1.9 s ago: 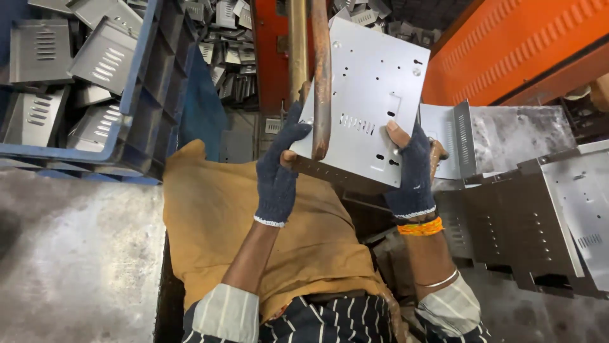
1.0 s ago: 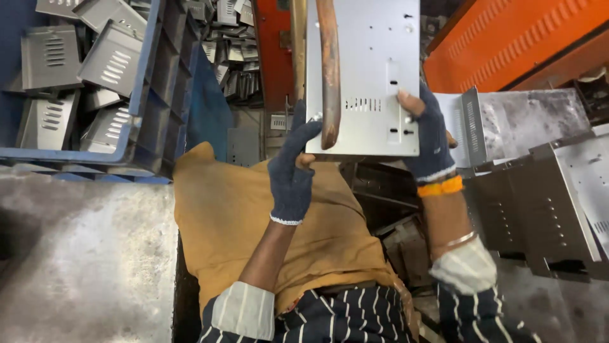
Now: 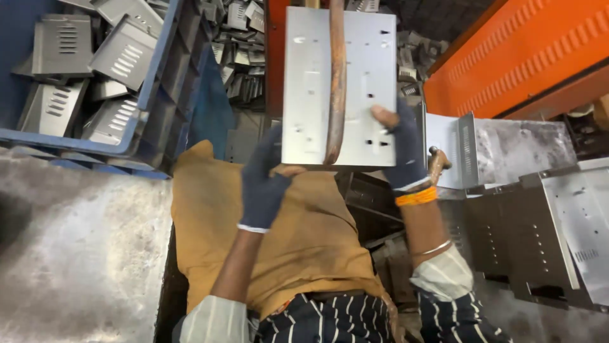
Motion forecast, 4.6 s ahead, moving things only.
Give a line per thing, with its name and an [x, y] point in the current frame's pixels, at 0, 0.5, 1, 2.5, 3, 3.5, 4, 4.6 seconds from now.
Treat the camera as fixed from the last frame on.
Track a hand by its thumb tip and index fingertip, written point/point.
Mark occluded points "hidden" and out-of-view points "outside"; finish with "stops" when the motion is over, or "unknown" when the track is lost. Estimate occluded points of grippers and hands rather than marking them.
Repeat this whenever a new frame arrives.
perforated sheet-metal chassis: [340, 88] [318, 89] [352, 105] [404, 134] [389, 126] [344, 186] [289, 179] [273, 121]
left hand: [304, 170]/[283, 128] [267, 172]/[251, 139] [303, 159]/[284, 125] [328, 165]/[318, 105] [328, 145]/[319, 98] [216, 182]/[249, 163] [299, 146]/[289, 160] [314, 115]/[290, 120]
right hand: [374, 110]/[369, 89] [355, 113]/[345, 92] [386, 124]/[369, 114] [356, 126]/[372, 144] [351, 117]/[370, 138] [351, 162]/[359, 188] [375, 175]/[378, 155] [332, 162]/[347, 112]

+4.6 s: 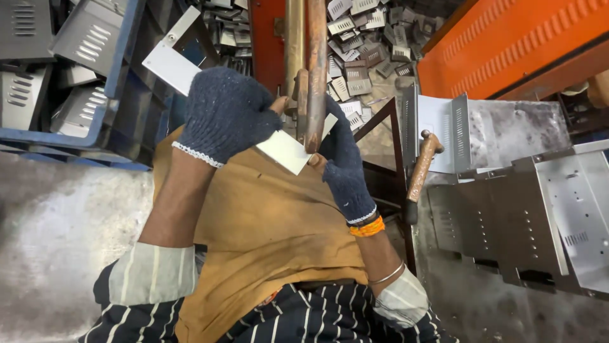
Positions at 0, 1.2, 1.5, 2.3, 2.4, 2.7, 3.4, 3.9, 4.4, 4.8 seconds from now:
perforated sheet-metal chassis: [243, 110] [247, 100] [282, 191] outside outside outside outside outside outside outside
stack of nested metal chassis: [523, 219] [523, 219] [523, 219] [523, 219] [523, 219] [523, 219] [523, 219] [523, 219] [556, 224] [595, 226]
left hand: [287, 103]/[261, 109] [295, 108]/[275, 109] [324, 173]/[307, 184] [486, 250]/[498, 237] [481, 246]/[486, 237] [476, 240]/[479, 232] [472, 241]/[477, 228] [448, 256]/[459, 220] [460, 255]/[486, 222] [491, 252]/[506, 220]
right hand: [306, 155]/[325, 99] [350, 129]/[346, 88] [377, 160]/[355, 156] outside outside outside [599, 235]/outside [449, 254]/[462, 254] [459, 242]/[492, 259] [492, 238]/[505, 243]

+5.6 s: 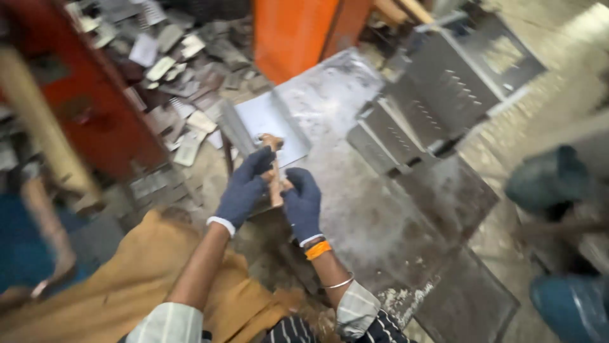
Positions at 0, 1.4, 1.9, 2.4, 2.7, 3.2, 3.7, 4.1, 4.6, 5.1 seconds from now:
perforated sheet-metal chassis: hidden outside outside outside outside outside outside [73, 88] [35, 207] [47, 216]
small slotted metal plate: hidden outside outside outside outside outside outside outside outside [4, 311]
left hand: [271, 175]/[267, 150] outside outside outside outside outside unknown
right hand: [286, 181]/[290, 172] outside outside outside outside outside/[11, 323] outside [82, 166]/[92, 133] [63, 227]/[71, 204] [69, 277]/[81, 227]

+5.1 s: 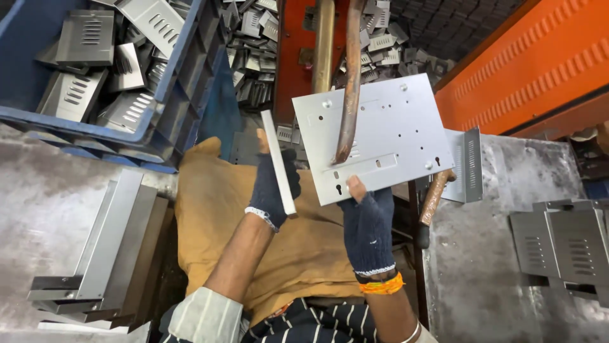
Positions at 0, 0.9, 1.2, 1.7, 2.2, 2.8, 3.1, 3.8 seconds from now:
perforated sheet-metal chassis: [371, 136] [373, 131] [374, 112] [374, 100] [372, 103] [370, 101] [371, 101] [374, 105]
small slotted metal plate: [278, 162] [305, 161] [305, 147] [306, 123] stops
left hand: [258, 133]/[287, 159] [299, 134]/[309, 122] [326, 167]/[290, 106] [329, 146]/[291, 94] [326, 155]/[287, 98] stops
right hand: [355, 183]/[369, 155] [363, 175]/[366, 151] [363, 159]/[372, 136] [362, 143]/[365, 123] [364, 142]/[364, 123] [363, 141]/[367, 118] [366, 140]/[364, 123] [365, 144]/[370, 124]

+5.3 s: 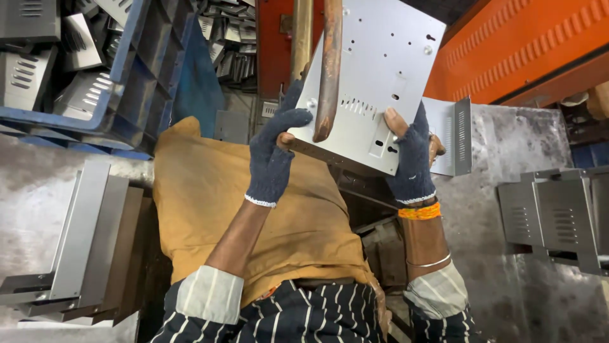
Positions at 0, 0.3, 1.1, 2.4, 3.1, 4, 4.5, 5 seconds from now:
perforated sheet-metal chassis: [366, 84] [368, 83] [357, 63] [297, 63] [352, 155] [386, 115] [326, 166] [250, 129]
small slotted metal plate: [297, 100] hidden hidden hidden [304, 127] [306, 114] [279, 172] hidden
left hand: [292, 134]/[303, 117] [291, 135]/[303, 120] [330, 149]/[311, 106] [239, 140]/[229, 110] [313, 124]/[301, 91] [317, 137]/[303, 76] [207, 152]/[240, 137] [312, 130]/[286, 147]
right hand: [391, 113]/[398, 83] [393, 112]/[398, 83] [396, 84]/[382, 64] [339, 88]/[337, 63] [342, 118]/[352, 140] [345, 118]/[363, 136] [335, 154]/[349, 176] [365, 149]/[367, 126]

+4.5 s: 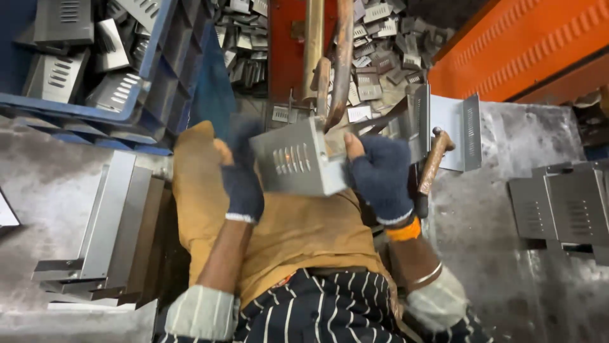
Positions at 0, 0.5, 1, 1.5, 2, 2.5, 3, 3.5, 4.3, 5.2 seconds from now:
perforated sheet-metal chassis: [333, 152] [263, 112] [273, 79] [273, 71] [278, 64] [282, 104] [520, 194] [453, 192] stops
perforated sheet-metal chassis: [108, 217] [108, 217] [108, 217] [108, 217] [108, 217] [108, 217] [108, 217] [108, 217] [116, 132] [213, 112]
left hand: [221, 145]/[251, 131] [319, 117]/[295, 135] [305, 78]/[282, 93] [309, 92]/[298, 86] [316, 81]/[305, 80] [304, 108]/[290, 115] [475, 241]/[495, 232] [283, 173]/[289, 147] [113, 146]/[68, 129] [44, 16]/outside
right hand: [341, 141]/[355, 163] [370, 136]/[371, 115] [321, 133]/[342, 90] [324, 136]/[346, 91] [349, 107]/[356, 76] [373, 113]/[358, 92] [524, 217]/[521, 232] [417, 186]/[432, 173] [192, 167]/[190, 133] [247, 161]/[268, 153]

